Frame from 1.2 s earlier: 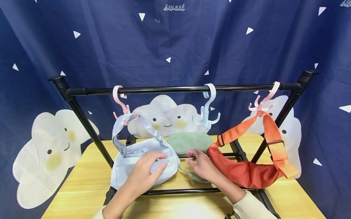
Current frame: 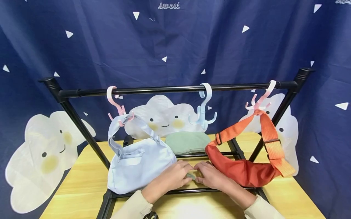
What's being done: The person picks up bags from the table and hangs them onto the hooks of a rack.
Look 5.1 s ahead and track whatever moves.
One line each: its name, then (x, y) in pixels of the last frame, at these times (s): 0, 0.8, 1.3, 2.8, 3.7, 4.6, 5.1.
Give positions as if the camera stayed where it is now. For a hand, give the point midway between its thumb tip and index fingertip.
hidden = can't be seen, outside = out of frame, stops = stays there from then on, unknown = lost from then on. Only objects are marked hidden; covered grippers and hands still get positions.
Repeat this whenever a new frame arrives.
green shoulder bag: (188, 144) (188, 144) (188, 144) (189, 144) (190, 148) (189, 148) (192, 150)
left hand: (191, 175) (190, 177) (188, 177) (186, 146) (184, 134) (184, 129) (185, 124)
right hand: (194, 176) (206, 179) (204, 171) (199, 146) (200, 146) (201, 143) (205, 138)

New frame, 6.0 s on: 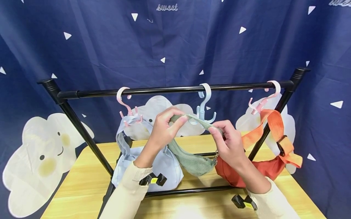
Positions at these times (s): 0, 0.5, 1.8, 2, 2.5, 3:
green shoulder bag: (194, 162) (193, 162) (195, 169) (195, 169) (195, 171) (196, 173)
left hand: (186, 118) (187, 111) (188, 120) (188, 121) (190, 127) (188, 128)
right hand: (210, 129) (213, 123) (213, 127) (212, 128) (210, 130) (208, 132)

